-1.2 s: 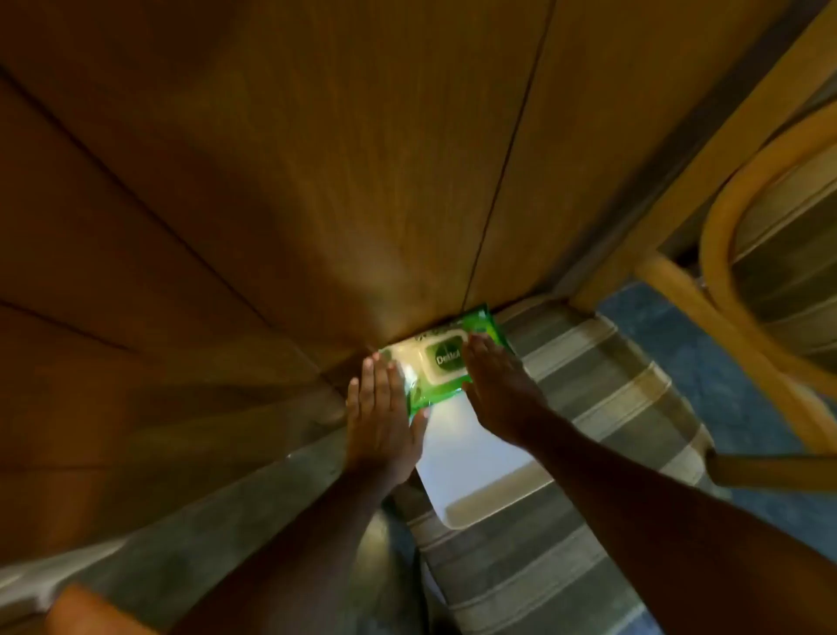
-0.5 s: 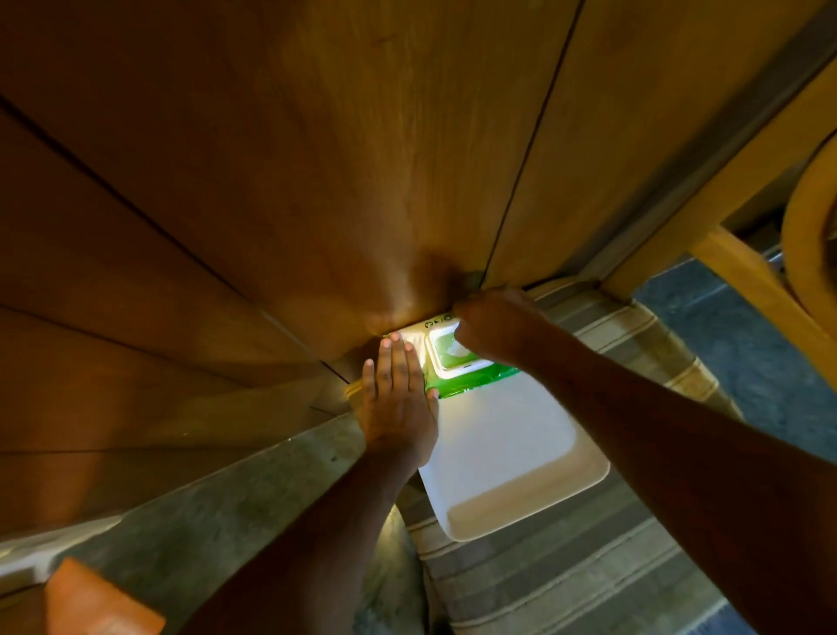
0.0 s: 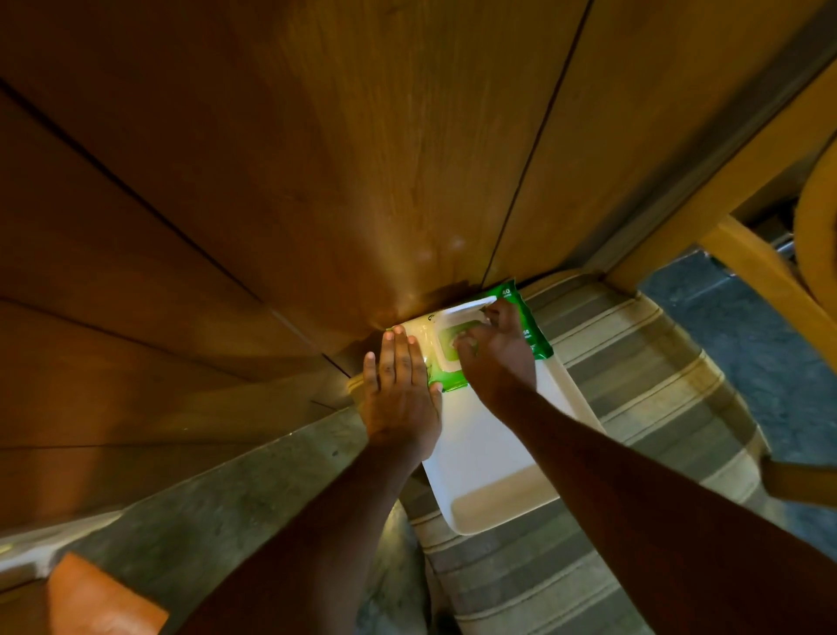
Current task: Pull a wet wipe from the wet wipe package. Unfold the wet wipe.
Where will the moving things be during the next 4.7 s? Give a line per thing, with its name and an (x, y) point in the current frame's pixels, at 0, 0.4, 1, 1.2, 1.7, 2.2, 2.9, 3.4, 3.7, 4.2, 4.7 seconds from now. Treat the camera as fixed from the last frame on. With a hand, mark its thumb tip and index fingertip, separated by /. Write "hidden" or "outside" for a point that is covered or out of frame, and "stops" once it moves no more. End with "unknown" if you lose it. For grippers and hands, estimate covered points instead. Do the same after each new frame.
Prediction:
right hand: (464, 332)/(472, 330) (478, 315)/(482, 319) unknown

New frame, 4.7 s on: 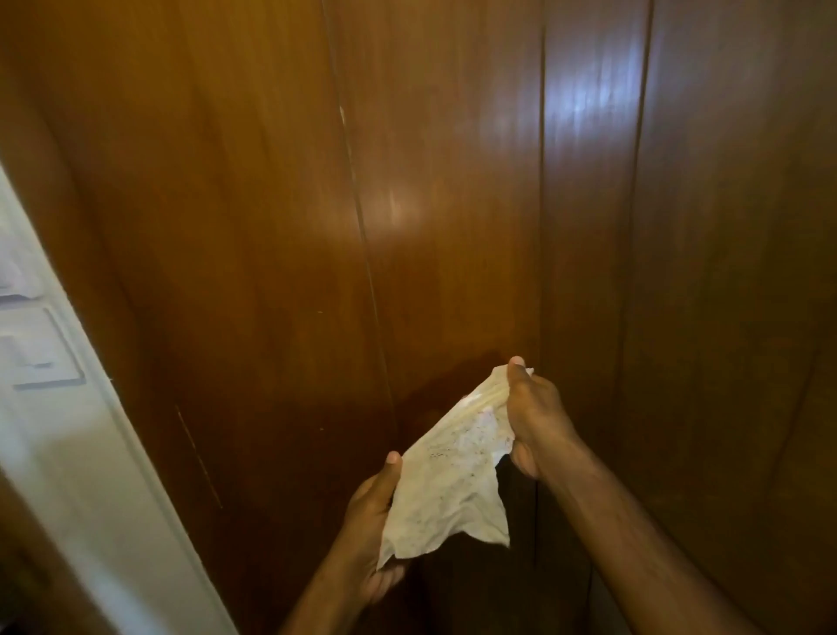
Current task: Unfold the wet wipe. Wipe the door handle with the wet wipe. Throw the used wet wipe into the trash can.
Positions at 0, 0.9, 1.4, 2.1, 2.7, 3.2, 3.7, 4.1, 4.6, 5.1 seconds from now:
white wet wipe: (451, 474) outside outside outside outside outside outside (103, 572) (357, 527) outside
left hand: (408, 465)/(433, 476) outside outside outside unknown
right hand: (512, 359)/(489, 375) (8, 604)/(54, 540) outside/(10, 565) outside unknown

